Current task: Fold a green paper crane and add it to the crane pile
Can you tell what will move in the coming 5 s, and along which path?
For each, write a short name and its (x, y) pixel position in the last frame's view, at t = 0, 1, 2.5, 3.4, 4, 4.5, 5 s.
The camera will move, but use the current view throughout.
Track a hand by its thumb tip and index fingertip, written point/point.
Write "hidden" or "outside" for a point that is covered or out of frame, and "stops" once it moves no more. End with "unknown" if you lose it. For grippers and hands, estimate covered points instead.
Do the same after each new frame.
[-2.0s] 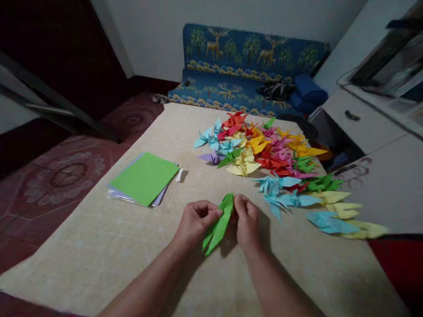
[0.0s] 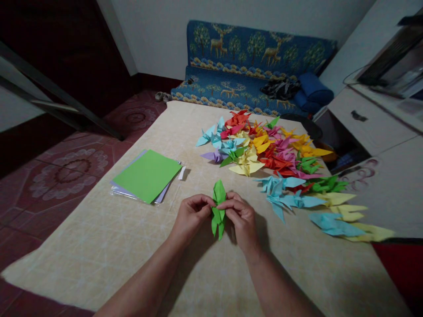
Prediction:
left hand: (216, 206)/(215, 208) (219, 205)/(207, 204) (225, 207)/(225, 203) (221, 205)/(217, 205) (217, 202)/(213, 204) stops
right hand: (226, 210)/(218, 210) (220, 206)/(224, 206) (221, 204)/(222, 202) (224, 205)/(220, 199) (225, 207)/(213, 205) (226, 206)/(216, 207) (228, 201)/(226, 204)

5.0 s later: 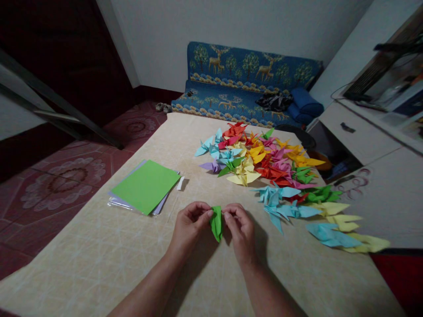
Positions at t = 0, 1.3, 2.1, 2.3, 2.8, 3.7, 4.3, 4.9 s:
green paper crane: (217, 223) (216, 229) (216, 210) (217, 211) (220, 213) (224, 219) (226, 227) (218, 208)
left hand: (216, 212)/(211, 212) (216, 214)/(216, 214) (218, 216)/(209, 219) (218, 215)/(210, 218) (223, 220)/(218, 213) (227, 225)/(221, 219) (229, 230)/(223, 225) (220, 216)/(215, 213)
right hand: (226, 212)/(224, 215) (218, 216)/(225, 217) (221, 216)/(221, 213) (219, 215)/(221, 219) (220, 215)/(224, 221) (226, 212)/(228, 222) (227, 211)/(231, 225) (219, 213)/(223, 215)

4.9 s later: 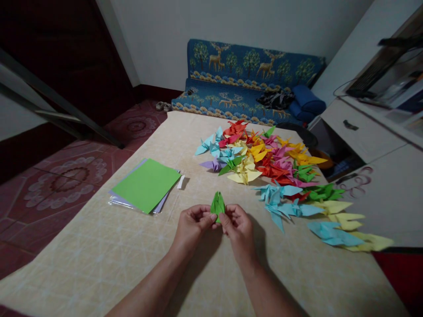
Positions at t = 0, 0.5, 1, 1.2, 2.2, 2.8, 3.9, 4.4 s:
green paper crane: (218, 207) (218, 209) (219, 204) (218, 205) (222, 207) (221, 208) (220, 210) (221, 223)
left hand: (221, 215)/(216, 212) (220, 214)/(218, 216) (220, 212)/(210, 203) (220, 212)/(208, 208) (218, 212)/(218, 210) (223, 219)/(219, 213) (215, 218)/(216, 220) (212, 225)/(217, 228)
right hand: (220, 212)/(223, 213) (220, 212)/(223, 219) (221, 212)/(227, 210) (222, 214)/(226, 215) (224, 211)/(224, 215) (225, 210)/(224, 214) (227, 217)/(226, 211) (230, 219)/(228, 220)

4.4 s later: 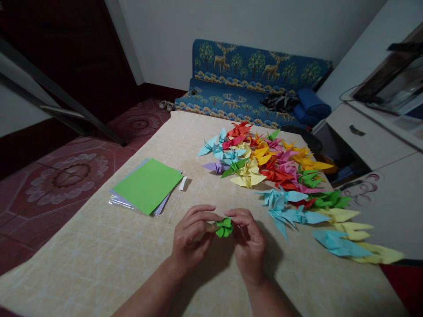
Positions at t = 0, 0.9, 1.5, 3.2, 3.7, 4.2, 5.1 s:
green paper crane: (224, 228) (219, 220) (229, 228) (224, 211) (226, 212) (227, 213) (218, 236)
left hand: (214, 230)/(220, 234) (221, 217)/(217, 224) (235, 240)/(223, 244) (220, 238)/(221, 208) (212, 237)/(220, 210) (212, 236)/(221, 210) (223, 223)/(218, 221)
right hand: (233, 225)/(232, 225) (224, 218)/(223, 225) (231, 213)/(234, 229) (222, 214)/(224, 195) (197, 222)/(214, 192) (192, 218)/(213, 190) (232, 213)/(219, 211)

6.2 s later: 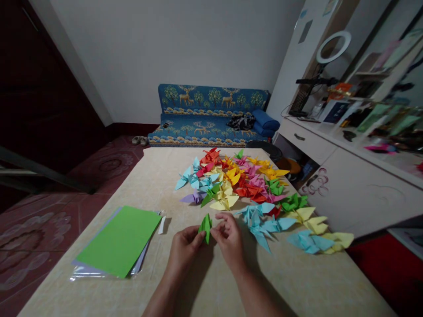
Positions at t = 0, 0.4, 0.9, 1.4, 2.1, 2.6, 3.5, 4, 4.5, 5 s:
green paper crane: (206, 228) (207, 226) (204, 234) (202, 235) (205, 233) (206, 237) (207, 234) (206, 235) (211, 239) (206, 231)
left hand: (209, 232)/(210, 231) (209, 233)/(212, 230) (206, 233)/(210, 232) (204, 231)/(206, 237) (206, 234)/(202, 234) (208, 235)/(203, 241) (204, 235)/(202, 238) (203, 236)/(200, 240) (207, 238)/(206, 244) (204, 232)/(201, 235)
right hand: (213, 229)/(216, 218) (209, 232)/(210, 229) (213, 237)/(207, 239) (214, 239)/(209, 240) (212, 234)/(212, 240) (213, 230)/(212, 235) (220, 222)/(219, 231) (214, 225)/(216, 237) (205, 233)/(208, 243) (215, 231)/(217, 227)

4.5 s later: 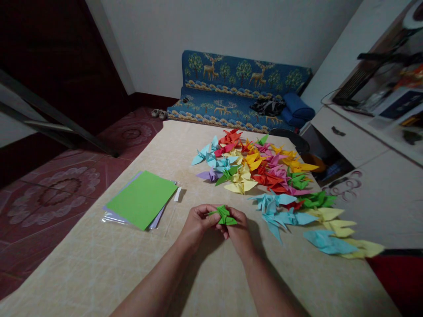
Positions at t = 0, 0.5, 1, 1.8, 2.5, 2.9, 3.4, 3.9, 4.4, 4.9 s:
green paper crane: (223, 216) (219, 208) (220, 208) (219, 205) (222, 209) (225, 210) (222, 208) (222, 211) (217, 208) (220, 214)
left hand: (222, 214)/(220, 219) (219, 208)/(215, 210) (220, 208)/(216, 213) (217, 208)/(214, 213) (221, 211)/(217, 216) (224, 213)/(219, 218) (221, 212)/(217, 216) (221, 211)/(220, 216) (216, 205)/(211, 212) (217, 209)/(212, 216)
right hand: (219, 210)/(220, 219) (230, 210)/(232, 207) (232, 211)/(227, 207) (227, 208)/(228, 202) (232, 207)/(231, 210) (236, 207)/(234, 213) (230, 207)/(230, 211) (240, 205)/(231, 197) (236, 201)/(230, 198) (227, 208)/(229, 201)

